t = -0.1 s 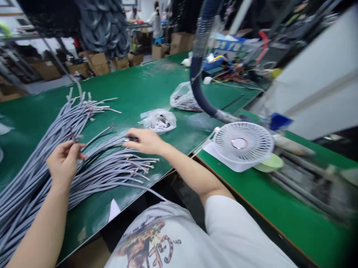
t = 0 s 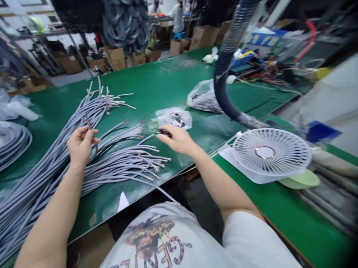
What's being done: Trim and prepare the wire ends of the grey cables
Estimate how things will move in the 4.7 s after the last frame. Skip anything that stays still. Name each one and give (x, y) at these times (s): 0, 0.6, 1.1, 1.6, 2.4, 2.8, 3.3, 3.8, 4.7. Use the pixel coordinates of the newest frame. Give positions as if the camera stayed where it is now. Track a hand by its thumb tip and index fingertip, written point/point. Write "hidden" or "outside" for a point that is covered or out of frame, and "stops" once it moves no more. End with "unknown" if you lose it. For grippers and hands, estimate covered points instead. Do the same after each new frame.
black thread snips: (165, 133) (180, 138) (187, 139) stops
grey cable: (87, 132) (105, 132) (94, 135) (90, 144) (90, 144) (90, 144) hidden hidden hidden
grey cable: hidden hidden hidden (87, 167) (68, 157) (68, 142) (103, 129) (122, 145) (138, 144)
left hand: (92, 131)/(90, 128) (114, 135)/(114, 132) (99, 143)/(102, 139) (84, 168)/(90, 165) (74, 161)/(69, 159) (71, 146)/(69, 143) (105, 135)/(107, 133) (127, 131)/(131, 138) (141, 138)/(149, 138)
right hand: (156, 136)/(156, 132) (178, 140)/(178, 136) (166, 141)/(164, 139) (162, 140)/(159, 138) (162, 139)/(158, 138) (162, 139)/(158, 139) (162, 139)/(158, 139) (162, 140)/(159, 141) (163, 141)/(161, 142)

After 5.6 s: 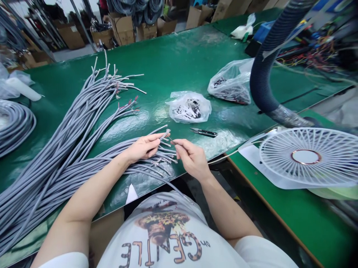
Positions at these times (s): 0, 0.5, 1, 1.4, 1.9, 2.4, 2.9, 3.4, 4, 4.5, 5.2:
thin black-handled pick tool: (175, 143) (172, 147) (173, 143) (172, 145) (172, 150) (174, 140) (176, 143) (178, 148) (178, 150) (178, 151) (170, 161)
grey cable: (159, 139) (163, 144) (159, 139) (161, 140) (165, 147) (165, 142) (159, 139) (163, 142) (164, 143) stops
left hand: (162, 140)/(169, 135) (167, 143)/(171, 141) (162, 138)/(164, 140) (164, 139)/(165, 142) (168, 145)/(168, 148) (167, 141)/(166, 147) (160, 137)/(163, 145) (162, 143)/(166, 144) stops
right hand: (177, 146)/(170, 144) (172, 152)/(165, 155) (177, 147)/(171, 148) (175, 147)/(170, 150) (174, 151)/(170, 155) (172, 147)/(168, 153) (181, 147)/(175, 150) (180, 151)/(177, 155) (181, 152)/(178, 156) (181, 152)/(177, 157) (172, 165)/(167, 171)

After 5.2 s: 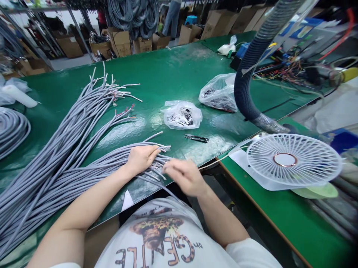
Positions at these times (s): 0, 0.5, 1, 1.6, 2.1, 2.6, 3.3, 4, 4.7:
thin black-handled pick tool: (165, 165) (162, 150) (161, 147) (162, 155) (172, 158) (170, 156) (168, 154) (173, 156) (172, 159)
grey cable: (159, 150) (150, 138) (151, 139) (152, 142) (156, 148) (157, 149) (157, 151) (158, 151) (158, 156)
left hand: (159, 150)/(159, 149) (151, 137)/(151, 148) (153, 138)/(151, 149) (155, 140)/(155, 150) (157, 149)/(155, 149) (158, 151)/(155, 150) (158, 153)/(156, 152) (157, 150)/(153, 158) (157, 154)/(150, 162)
right hand: (167, 169)/(162, 175) (166, 152)/(160, 154) (163, 149)/(158, 150) (168, 161)/(159, 162) (176, 159)/(171, 163) (174, 158)/(170, 162) (173, 156)/(167, 162) (177, 159)/(174, 161) (173, 160)/(172, 164)

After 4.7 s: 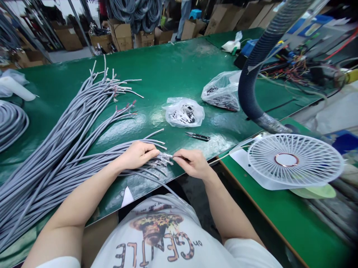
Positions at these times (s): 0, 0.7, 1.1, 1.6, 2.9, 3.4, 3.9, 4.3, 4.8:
thin black-handled pick tool: (173, 157) (172, 153) (172, 153) (173, 162) (177, 147) (180, 139) (169, 151) (182, 135) (164, 138)
grey cable: (159, 154) (160, 152) (164, 152) (160, 148) (157, 143) (158, 149) (159, 151) (155, 149) (153, 151)
left hand: (159, 152)/(151, 160) (158, 152)/(161, 152) (159, 152)/(165, 152) (158, 149)/(168, 144) (155, 144)/(160, 130) (156, 149)/(160, 130) (157, 152)/(162, 134) (153, 150)/(157, 129) (151, 150)/(156, 129)
right hand: (174, 158)/(173, 162) (171, 155)/(171, 157) (170, 155)/(171, 158) (168, 163)/(165, 165) (164, 144)/(163, 147) (169, 138)/(170, 140) (171, 151)/(169, 156) (165, 139)/(162, 142) (151, 146)/(154, 157)

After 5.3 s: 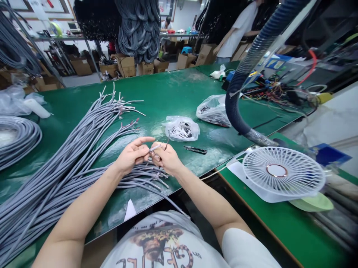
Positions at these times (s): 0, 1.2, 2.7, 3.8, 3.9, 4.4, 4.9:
black thread snips: (196, 150) (196, 150) (196, 150) (192, 148) (192, 148) (185, 166) (181, 170)
thin black-handled pick tool: (167, 144) (168, 146) (162, 148) (184, 151) stops
grey cable: (150, 151) (150, 147) (149, 145) (155, 151) (157, 154) (162, 160) (159, 158)
left hand: (150, 148)/(153, 140) (151, 146)/(153, 145) (151, 144)/(150, 144) (157, 151)/(155, 154) (160, 152)/(157, 157) (165, 162)/(164, 163) (161, 159)/(163, 160)
right hand: (152, 146)/(154, 155) (155, 148)/(150, 153) (151, 148)/(149, 149) (193, 150)/(192, 149) (194, 150)/(193, 150) (181, 166)/(178, 169) (179, 169)/(175, 172)

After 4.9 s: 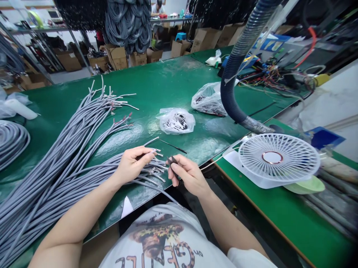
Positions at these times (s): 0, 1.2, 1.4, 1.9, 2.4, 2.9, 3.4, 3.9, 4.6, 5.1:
black thread snips: (173, 165) (167, 159) (168, 159) (178, 166) (173, 162) (179, 158) (168, 147) (167, 159) (166, 148) (168, 164)
grey cable: (151, 153) (153, 157) (153, 157) (156, 160) (159, 168) (156, 156) (156, 163) (153, 154) (154, 158) (153, 166)
left hand: (153, 154)/(157, 155) (155, 155)/(146, 167) (155, 155)/(147, 167) (159, 159)/(151, 172) (161, 171)/(153, 178) (156, 157)/(158, 158) (159, 170)/(158, 173) (154, 154)/(157, 149) (158, 161)/(153, 166) (155, 164)/(153, 166)
right hand: (172, 164)/(169, 166) (164, 162)/(163, 167) (164, 161)/(163, 165) (169, 162)/(162, 158) (166, 164)/(164, 169) (167, 158)/(161, 156) (156, 157)/(161, 159) (160, 160)/(156, 163) (154, 152)/(158, 157) (165, 167)/(158, 167)

